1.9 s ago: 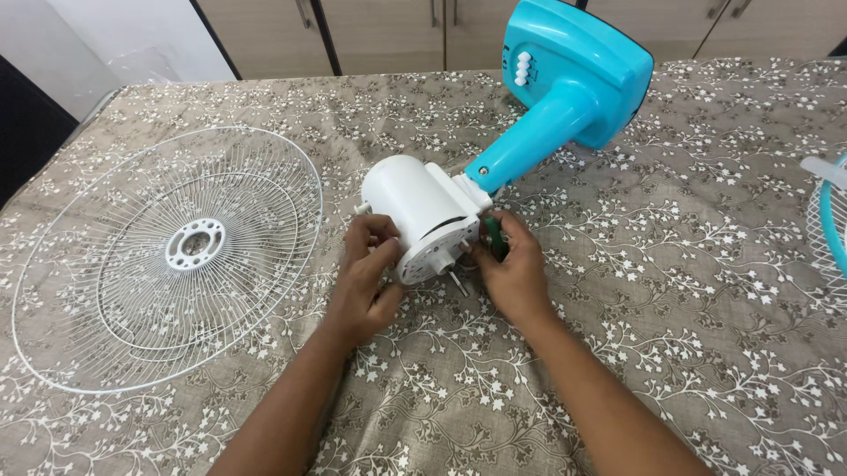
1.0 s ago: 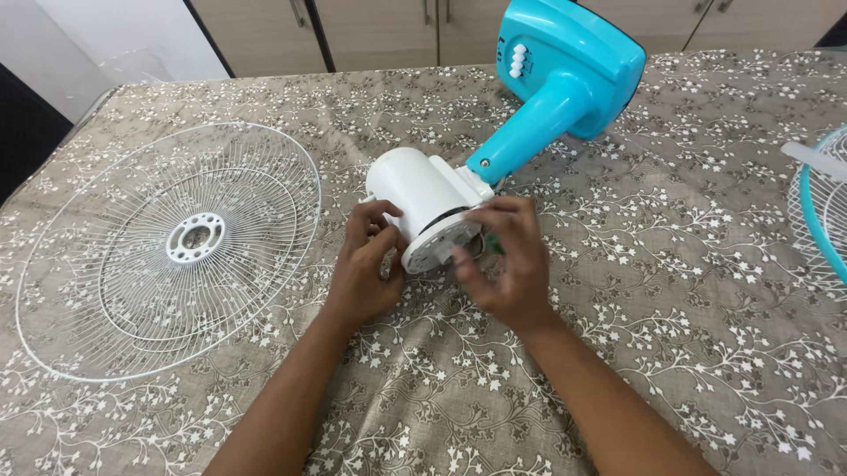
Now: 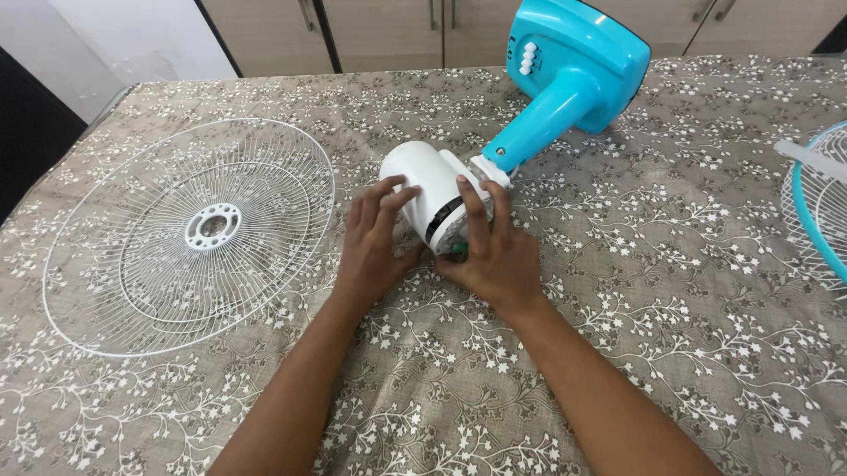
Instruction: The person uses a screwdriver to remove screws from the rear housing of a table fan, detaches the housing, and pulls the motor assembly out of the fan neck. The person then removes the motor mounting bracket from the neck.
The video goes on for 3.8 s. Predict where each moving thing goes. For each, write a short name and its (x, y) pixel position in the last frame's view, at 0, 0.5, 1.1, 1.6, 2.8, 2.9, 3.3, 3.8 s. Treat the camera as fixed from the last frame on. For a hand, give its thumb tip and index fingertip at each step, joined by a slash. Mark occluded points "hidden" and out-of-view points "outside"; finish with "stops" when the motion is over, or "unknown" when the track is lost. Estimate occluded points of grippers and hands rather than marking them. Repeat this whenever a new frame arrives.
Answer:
turquoise fan base with neck: (566, 90) (547, 82) (546, 92) (541, 85) (541, 85) (541, 85) (521, 73) (523, 74)
white round perforated motor cover: (453, 227) (456, 224) (459, 218) (460, 214) (472, 212) (472, 212) (473, 214) (565, 183)
green-handled screwdriver: (458, 249) (473, 235) (504, 249) (459, 261) (480, 242) (480, 242) (489, 248) (559, 233)
left hand: (423, 248)/(412, 192) (453, 235)/(436, 172) (446, 233)/(429, 172) stops
right hand: (434, 264)/(463, 180) (448, 265)/(472, 187) (459, 261)/(491, 191) (421, 265)/(507, 183) (436, 253)/(501, 173) (437, 252)/(501, 172) (463, 264)/(484, 175) (583, 196)/(553, 167)

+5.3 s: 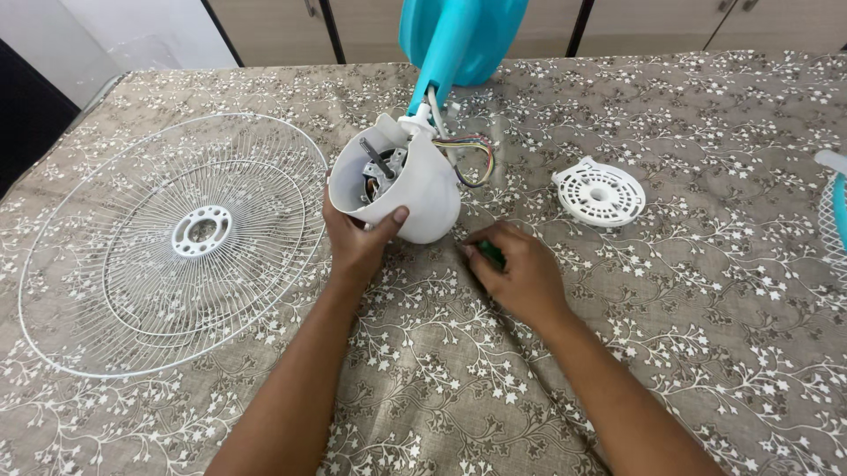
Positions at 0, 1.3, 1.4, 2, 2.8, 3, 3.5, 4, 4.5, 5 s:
turquoise fan base with neck: (457, 29) (535, 69) (537, 71) (513, 65) (490, 78) stops
white cylindrical motor housing: (404, 188) (456, 210) (458, 210) (464, 213) (459, 221) (449, 220) (449, 218) (441, 219) (375, 187) (333, 186)
grey metal fan motor: (384, 172) hidden hidden hidden hidden hidden hidden hidden (478, 206) (470, 213)
green-handled screwdriver: (488, 251) (502, 247) (502, 245) (527, 240) (532, 243) (529, 241) (533, 238) (530, 238) (539, 233) (531, 232)
left hand: (406, 209)/(362, 162) (458, 270)/(426, 169) (431, 243)/(390, 148) (390, 207)/(409, 162) (413, 248)/(413, 162) (410, 248)/(414, 172) (416, 243)/(403, 170) (408, 248)/(404, 168) (338, 206)/(340, 153) (303, 192)/(275, 159)
right hand: (470, 253)/(469, 241) (491, 246)/(495, 235) (496, 254)/(497, 237) (514, 250)/(504, 244) (520, 252)/(501, 243) (518, 253)/(503, 246) (518, 244)/(504, 242) (512, 234)/(504, 247) (515, 224)/(510, 246) (508, 225)/(508, 246)

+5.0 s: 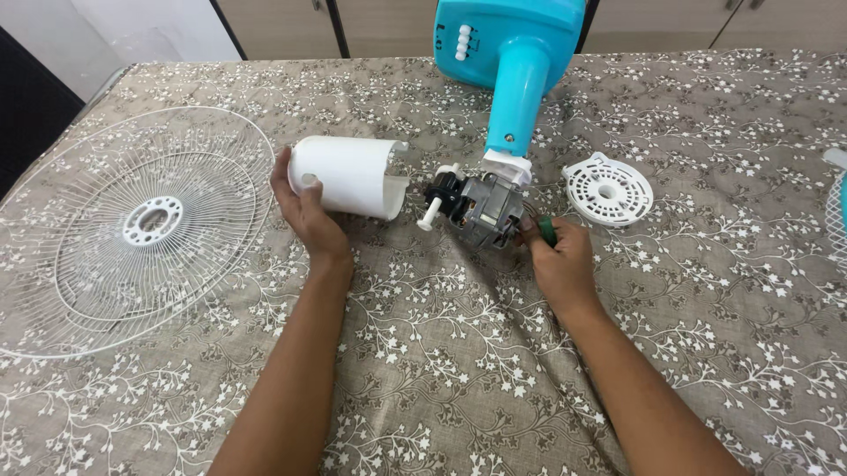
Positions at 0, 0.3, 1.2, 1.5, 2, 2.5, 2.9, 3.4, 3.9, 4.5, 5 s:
turquoise fan base with neck: (519, 61) (519, 61) (519, 61) (498, 57) (507, 50) (497, 32) (520, 55) (531, 66) (527, 67) (539, 53) (550, 59)
grey metal fan motor: (484, 208) (478, 209) (480, 211) (477, 211) (463, 198) (415, 180) (460, 216) (494, 234) (488, 234) (496, 228) outside
green-handled screwdriver: (545, 229) (537, 231) (541, 229) (552, 227) (545, 224) (457, 169) (526, 242) (544, 262) (548, 254) (538, 266) outside
left hand: (315, 181)/(288, 147) (399, 198)/(372, 160) (455, 217)/(454, 167) (453, 214)/(441, 167) (424, 186)/(420, 158) (371, 182)/(384, 158) (423, 205)/(413, 166) (475, 244)/(455, 179) (471, 242)/(452, 185) (481, 239)/(465, 186) outside
right hand: (523, 221)/(521, 243) (513, 221)/(517, 250) (520, 229)/(514, 250) (517, 216)/(520, 241) (481, 248)/(505, 186) (428, 214)/(462, 162) (482, 263)/(507, 233) (513, 284)/(533, 255) (526, 267)/(540, 242) (504, 297)/(532, 252) (580, 34)/(671, 24)

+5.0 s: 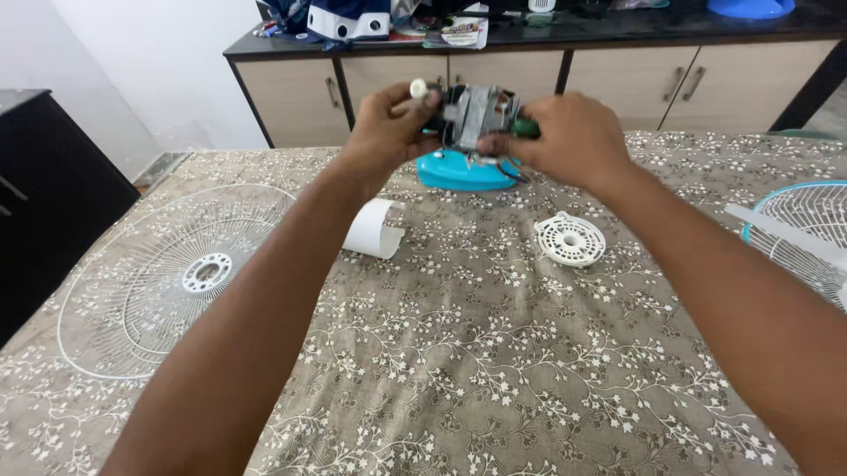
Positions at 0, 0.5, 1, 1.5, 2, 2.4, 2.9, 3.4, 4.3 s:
turquoise fan base with neck: (466, 169) (476, 267) (493, 320) (504, 312) (512, 294) (534, 158) (509, 185) (472, 190) (541, 212)
grey metal fan motor: (474, 116) (493, 53) (497, 89) (478, 87) (398, 86) (321, 210) (373, 281) (373, 316) (378, 277)
green-handled screwdriver: (524, 127) (572, 2) (569, 27) (657, 235) (477, 200) hidden hidden hidden (465, 258)
left hand: (434, 95)/(440, 95) (437, 14)/(430, 49) (444, 43)/(460, 91) (427, 58)/(444, 77) (331, 91)/(362, 98) (310, 259)/(322, 239) (372, 317)/(391, 300) (385, 341)/(388, 328) (367, 306)/(375, 303)
right hand: (482, 155)/(539, 145) (519, 11)/(545, 59) (524, 41)/(569, 91) (652, 190)/(624, 219) (457, 217)/(478, 168) (448, 194)/(417, 154) (453, 236)/(419, 214) (430, 241)/(399, 238) (464, 260)/(444, 226)

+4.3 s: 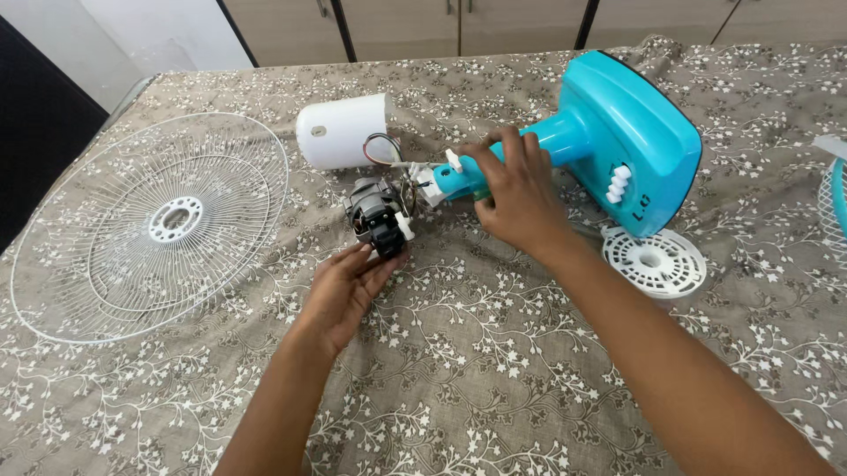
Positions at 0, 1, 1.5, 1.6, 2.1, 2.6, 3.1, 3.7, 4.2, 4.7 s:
turquoise fan base with neck: (589, 139) (590, 193) stops
green-handled screwdriver: (484, 197) (433, 224) (457, 253) (458, 251) (452, 250) (450, 249) (451, 250) (433, 244) (426, 241) (433, 238)
left hand: (363, 250)/(374, 245) (392, 246)/(361, 180) (401, 258)/(378, 182) stops
right hand: (483, 199)/(460, 155) (443, 235)/(443, 216) (449, 250)/(438, 244) (450, 250)/(437, 245) (452, 247)/(438, 244) (449, 258)/(435, 245) (450, 259)/(434, 245) (433, 251)/(428, 241) (427, 248)/(433, 235) (425, 249)/(431, 232)

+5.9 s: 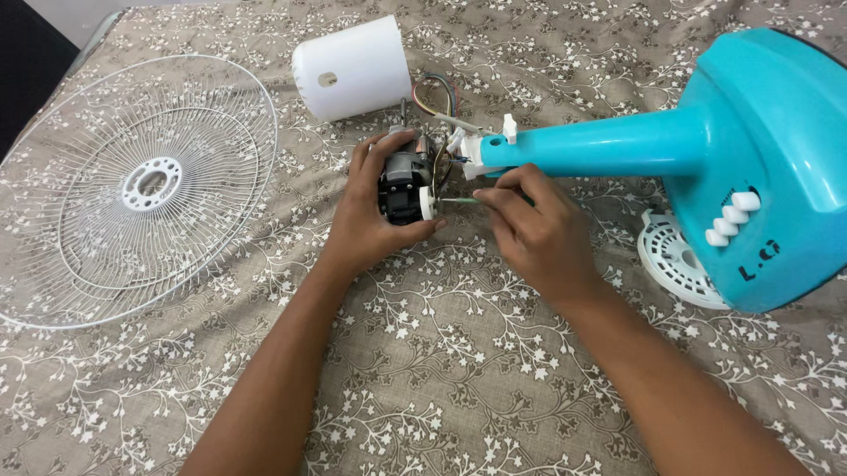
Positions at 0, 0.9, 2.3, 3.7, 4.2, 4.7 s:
green-handled screwdriver: (470, 200) (472, 198) (472, 200) (498, 226) (495, 228) (484, 221)

